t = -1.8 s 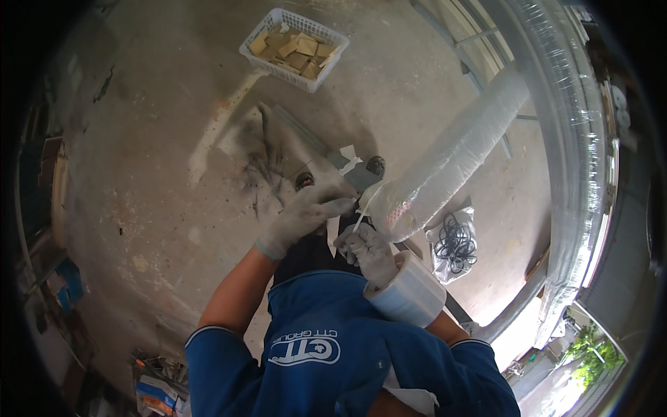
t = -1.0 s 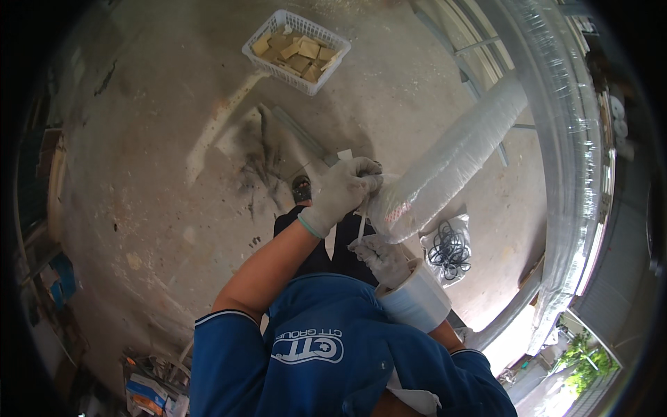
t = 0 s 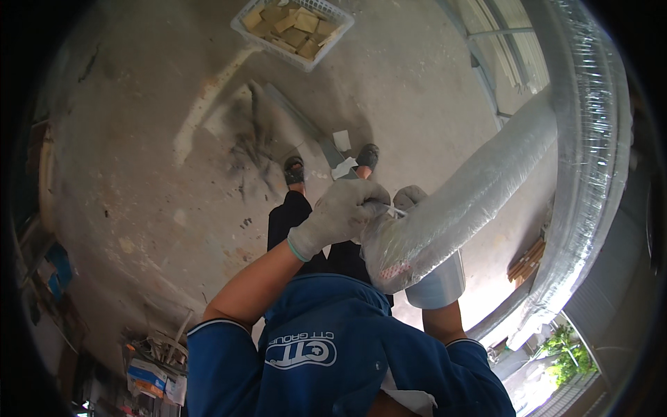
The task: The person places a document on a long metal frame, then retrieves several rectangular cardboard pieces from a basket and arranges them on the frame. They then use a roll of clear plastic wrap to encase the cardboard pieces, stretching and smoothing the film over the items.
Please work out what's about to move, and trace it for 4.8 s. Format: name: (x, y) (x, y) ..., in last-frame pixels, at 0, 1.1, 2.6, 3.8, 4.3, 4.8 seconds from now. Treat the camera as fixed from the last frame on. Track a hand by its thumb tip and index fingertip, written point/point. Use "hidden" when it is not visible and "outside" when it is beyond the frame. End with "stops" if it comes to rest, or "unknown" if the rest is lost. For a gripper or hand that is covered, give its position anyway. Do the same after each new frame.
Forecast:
roll of clear plastic wrap: (437, 283) (463, 264) (483, 244) (484, 249) (471, 264) (461, 270)
left hand: (381, 207)/(386, 202) (383, 215)/(387, 217) (369, 179)/(374, 197) (375, 216)/(383, 208) (367, 225)/(377, 215) (366, 224)/(375, 210)
right hand: (421, 200)/(413, 203) (389, 210)/(389, 208) (386, 190)/(379, 199) (395, 211)/(394, 201) (395, 212)/(393, 204) (396, 218)/(390, 210)

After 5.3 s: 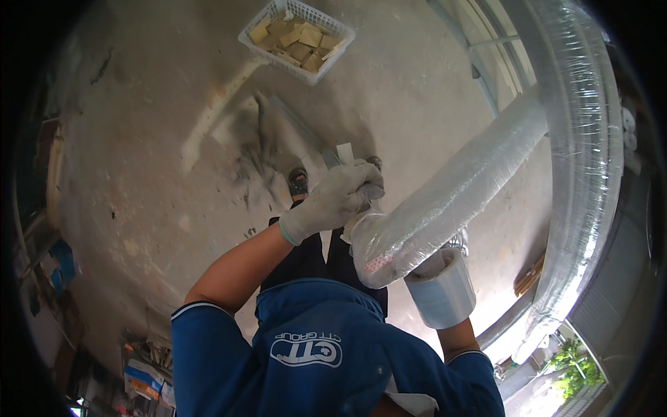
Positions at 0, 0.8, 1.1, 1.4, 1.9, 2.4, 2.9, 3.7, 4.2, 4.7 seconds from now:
roll of clear plastic wrap: (442, 291) (429, 309) (424, 324) (435, 314) (426, 332) (425, 314) (431, 318) (418, 345) (273, 243) (276, 120)
left hand: (378, 184)/(376, 187) (367, 216)/(377, 201) (373, 199)/(378, 192) (379, 186)/(383, 184) (362, 166)/(364, 169) (375, 171)/(384, 157) (358, 173)/(368, 163) (230, 151)/(237, 154) (222, 94)/(228, 104) (244, 87)/(245, 95)
right hand: (391, 223)/(386, 213) (393, 234)/(389, 219) (394, 244)/(392, 225) (404, 235)/(401, 217) (413, 248)/(411, 242) (362, 210)/(376, 195) (360, 213)/(372, 204) (373, 225)/(382, 213) (265, 146)/(278, 137) (263, 100)/(273, 100)

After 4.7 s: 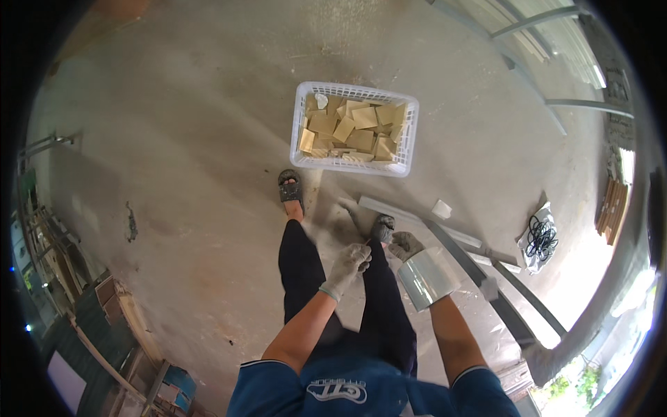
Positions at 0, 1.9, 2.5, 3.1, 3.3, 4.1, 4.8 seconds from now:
roll of clear plastic wrap: (428, 278) (369, 134) stops
stack of tan cardboard pieces: hidden (310, 147) (310, 147) (309, 152) (314, 147) (299, 157) (307, 158)
left hand: (366, 246)/(370, 250) (323, 175)/(332, 179) (320, 174)/(329, 178) (320, 172)/(327, 174) (310, 165)/(310, 166) (296, 161)/(296, 158) (303, 161)/(301, 155)
right hand: (389, 246)/(393, 234) (322, 142)/(325, 122) (318, 153)/(309, 133) (318, 154)/(311, 142) (323, 149)/(320, 138) (305, 139)/(313, 131) (325, 151)/(325, 141)

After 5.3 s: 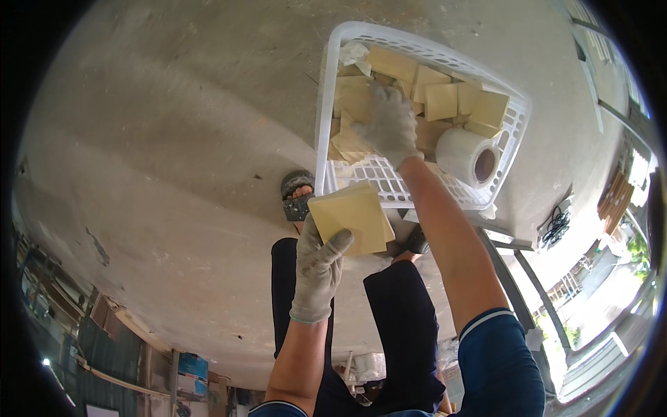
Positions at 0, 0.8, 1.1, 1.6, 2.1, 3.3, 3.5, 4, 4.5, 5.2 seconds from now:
stack of tan cardboard pieces: (349, 220) (354, 229) (360, 231) (376, 246) (366, 247) (376, 256) (372, 255) (383, 254) (369, 243) (363, 254)
left hand: (346, 233)/(337, 197) (350, 241)/(332, 193) (354, 250)/(337, 192) (369, 267)/(354, 202) (362, 269)/(358, 217) (378, 287)/(366, 214) (376, 288)/(364, 215) (390, 285)/(378, 216) (363, 276)/(348, 211) (335, 254)/(338, 202)
right hand: (357, 126)/(374, 84) (364, 98)/(363, 79) (408, 166)/(411, 153) (377, 144)/(376, 100) (357, 143)/(361, 109) (381, 145)/(380, 139) (433, 116)/(436, 93) (453, 108)/(443, 89) (432, 202)/(439, 173) (360, 129)/(399, 106)

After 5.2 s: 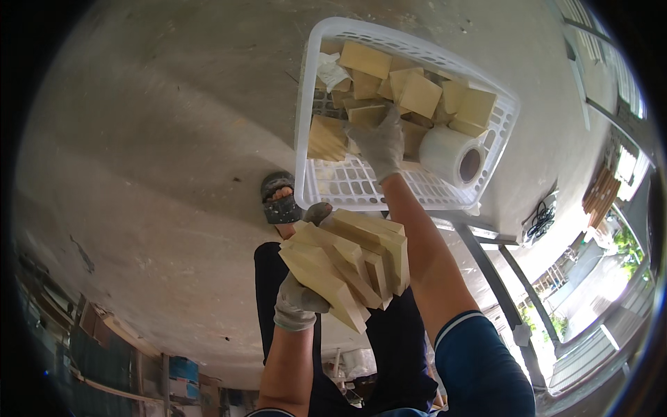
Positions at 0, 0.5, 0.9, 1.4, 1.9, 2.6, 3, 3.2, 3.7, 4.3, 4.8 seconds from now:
stack of tan cardboard pieces: (345, 265) (348, 263) (344, 268) (338, 270) (370, 380) hidden hidden hidden hidden hidden hidden
tan cardboard piece: hidden (332, 136) (340, 120) (357, 140) outside hidden hidden hidden hidden hidden hidden
left hand: (316, 265)/(318, 209) (335, 306)/(320, 207) (322, 289)/(325, 216) (314, 304)/(313, 213) (351, 402)/(345, 350) unknown
right hand: (341, 129)/(382, 104) (332, 146)/(335, 111) (331, 139)/(341, 111) (368, 149)/(380, 124) outside unknown

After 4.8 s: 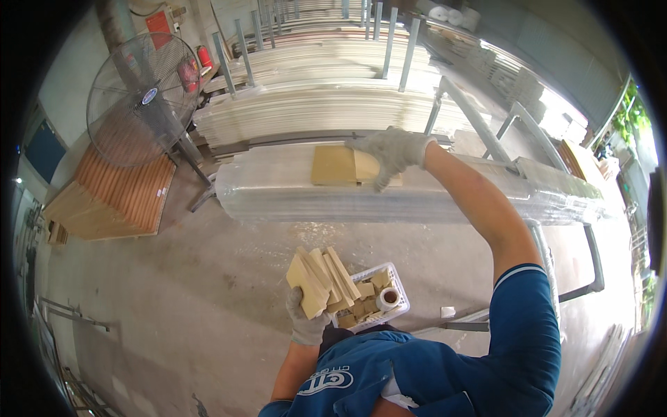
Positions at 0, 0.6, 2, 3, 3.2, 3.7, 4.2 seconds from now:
stack of tan cardboard pieces: (322, 281) (334, 266) (372, 258) (397, 269) (395, 269) (406, 257) (486, 198)
tan cardboard piece: hidden (360, 263) (420, 165) stops
tan cardboard piece: hidden hidden (391, 256) (454, 164) (445, 169) stops
left hand: (292, 290)/(315, 263) (312, 277)/(336, 249) (343, 262)/(377, 239) (388, 262)/(407, 248) (385, 263)/(405, 249) (391, 246)/(414, 238) (457, 233)/(474, 238)
right hand: (381, 194)/(353, 142) (372, 308)/(347, 226) (417, 295)/(391, 204) (462, 190)/(438, 131) (456, 192)/(427, 140) (452, 239)/(435, 147) (481, 233)/(485, 156)

